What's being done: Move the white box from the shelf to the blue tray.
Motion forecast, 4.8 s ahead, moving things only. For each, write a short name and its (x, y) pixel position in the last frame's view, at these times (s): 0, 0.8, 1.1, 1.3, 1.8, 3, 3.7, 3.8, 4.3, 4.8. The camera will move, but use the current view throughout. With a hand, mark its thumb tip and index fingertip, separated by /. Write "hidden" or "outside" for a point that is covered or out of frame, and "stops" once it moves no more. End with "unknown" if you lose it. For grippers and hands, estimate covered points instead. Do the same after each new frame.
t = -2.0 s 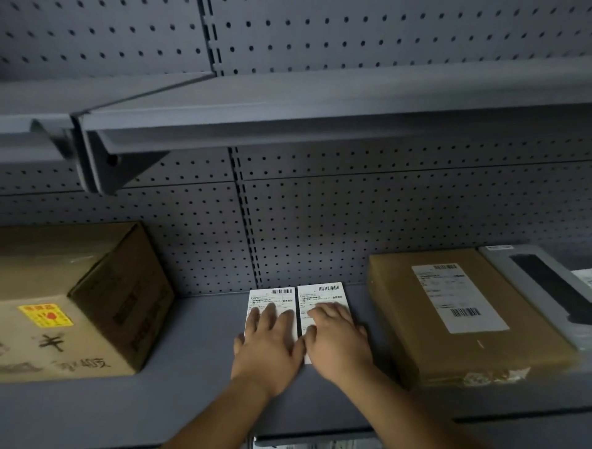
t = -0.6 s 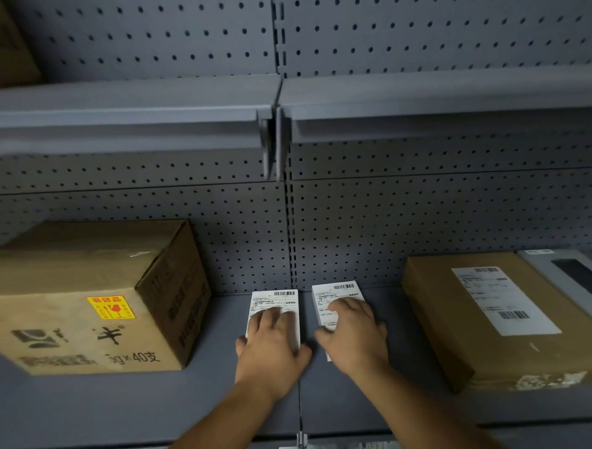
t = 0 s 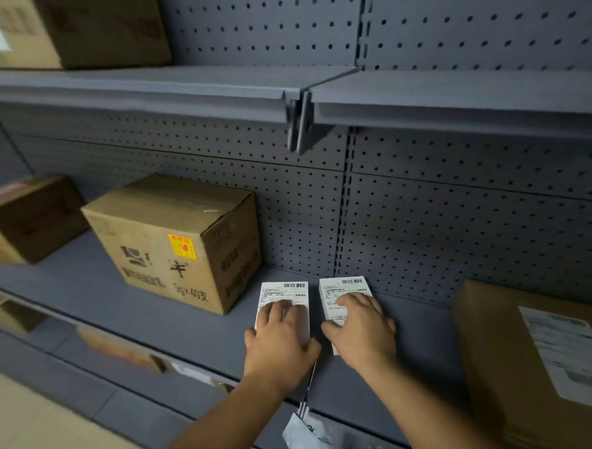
small white box with shipping label: (282, 316) (171, 393) (91, 439) outside outside outside outside outside outside outside
small white box with shipping label: (350, 311) (258, 344) (194, 368) (138, 382) outside outside outside outside outside outside
left hand: (317, 335)/(302, 309) (224, 393)/(200, 370) (151, 432)/(129, 408) outside/(64, 432) outside outside outside outside outside outside
right hand: (329, 320)/(337, 298) (238, 369)/(242, 340) (168, 399)/(178, 363) (108, 415)/(121, 377) outside outside outside outside outside outside

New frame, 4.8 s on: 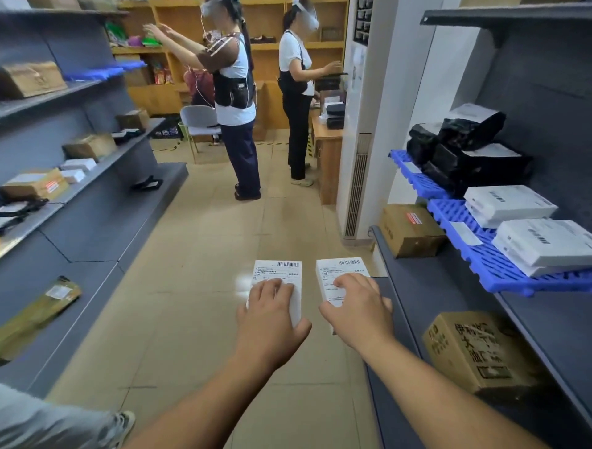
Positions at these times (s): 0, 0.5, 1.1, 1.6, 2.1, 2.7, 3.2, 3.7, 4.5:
small white box with shipping label: (276, 293) (291, 228) (309, 180) (347, 155) (421, 140) (501, 147) (508, 153) (508, 156) (501, 149)
small white box with shipping label: (345, 291) (344, 221) (354, 179) (386, 157) (470, 153) (563, 185) (564, 198) (557, 197) (548, 190)
left hand: (304, 315)/(292, 286) (316, 241)/(304, 222) (328, 192)/(320, 178) (362, 172)/(357, 163) (435, 167)/(435, 152) (513, 187)/(525, 167) (527, 192)/(541, 176) (533, 190)/(542, 179) (534, 185)/(550, 175)
right hand: (329, 300)/(334, 282) (332, 228)/(335, 216) (343, 187)/(348, 179) (372, 167)/(383, 161) (452, 164)/(468, 160) (542, 193)/(574, 195) (550, 203)/(578, 209) (554, 196)/(581, 208) (554, 197)/(582, 207)

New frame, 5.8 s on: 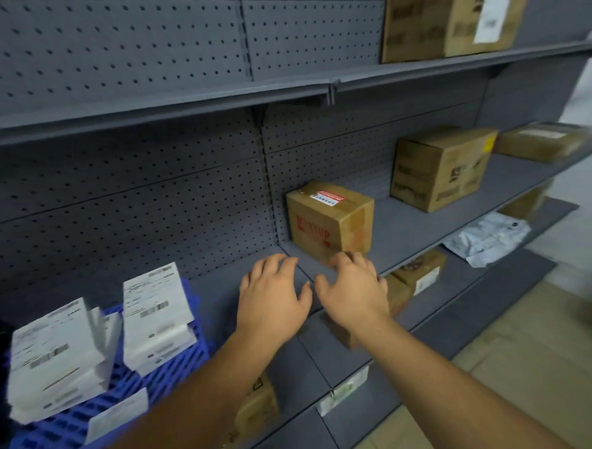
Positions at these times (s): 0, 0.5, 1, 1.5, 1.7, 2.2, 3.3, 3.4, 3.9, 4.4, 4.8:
left hand: (307, 279)/(294, 255) (428, 294)/(424, 274) (485, 275)/(490, 254) (570, 302)/(577, 284) outside outside outside outside outside outside outside
right hand: (318, 272)/(330, 259) (446, 281)/(454, 276) (508, 273)/(523, 274) outside outside outside outside outside outside outside outside

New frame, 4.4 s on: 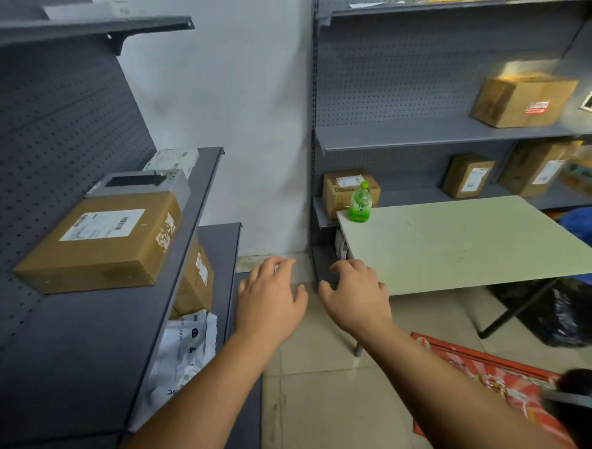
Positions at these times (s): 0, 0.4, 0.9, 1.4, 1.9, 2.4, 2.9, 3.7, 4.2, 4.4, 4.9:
left hand: (299, 285)/(292, 260) (303, 240)/(297, 222) (311, 194)/(304, 181) (291, 172)/(286, 160) (283, 158)/(278, 149) (275, 140)/(268, 132) (240, 140)/(231, 133) (189, 145)/(176, 142) (183, 149)/(168, 151) (183, 153)/(167, 154) (181, 156)/(163, 156)
right hand: (325, 281)/(332, 269) (319, 240)/(327, 231) (323, 192)/(327, 188) (302, 168)/(306, 164) (291, 152)/(295, 149) (283, 134)/(284, 133) (246, 131)/(246, 130) (191, 139)/(187, 138) (179, 145)/(171, 144) (177, 147)/(169, 149) (175, 151)/(167, 153)

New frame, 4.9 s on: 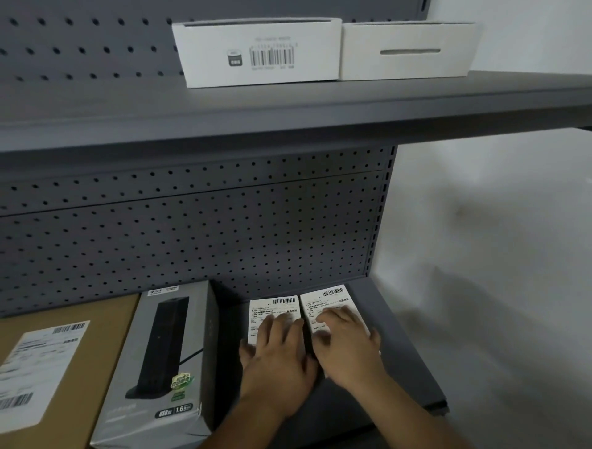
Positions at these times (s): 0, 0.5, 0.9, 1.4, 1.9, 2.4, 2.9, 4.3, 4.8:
small white box with shipping label: (276, 329) (274, 334) (274, 331) (232, 318) (59, 363) outside outside hidden hidden
small white box with shipping label: (335, 317) (335, 318) (341, 317) (330, 296) (211, 319) (16, 373) outside hidden hidden
left hand: (313, 347)/(301, 314) (314, 360)/(300, 321) (315, 359)/(300, 313) (274, 351)/(256, 295) (94, 400)/(75, 338) outside outside unknown
right hand: (319, 329)/(315, 315) (318, 338)/(318, 310) (321, 328)/(328, 302) (299, 311)/(314, 277) (152, 355)/(171, 309) outside outside unknown

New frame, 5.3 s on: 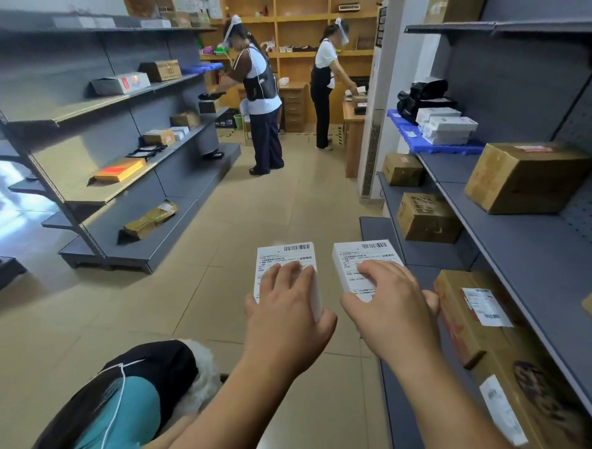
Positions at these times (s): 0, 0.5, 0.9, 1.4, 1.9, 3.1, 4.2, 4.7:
small white box with shipping label: (287, 281) (299, 228) (320, 187) (312, 164) (306, 143) (333, 110) (386, 90) (423, 89)
small white box with shipping label: (373, 279) (365, 230) (375, 184) (358, 161) (344, 143) (362, 109) (410, 92) (444, 91)
left hand: (327, 305)/(312, 266) (328, 244)/(319, 219) (347, 198)/(336, 179) (333, 173)/(325, 159) (322, 150)/(318, 139) (345, 115)/(342, 107) (395, 96)/(397, 89) (426, 97)/(434, 90)
right hand: (352, 291)/(357, 265) (348, 236)/(355, 219) (361, 189)/(366, 176) (347, 164)/(351, 155) (333, 146)/(339, 140) (354, 111)/(358, 106) (402, 95)/(410, 90) (434, 92)/(447, 88)

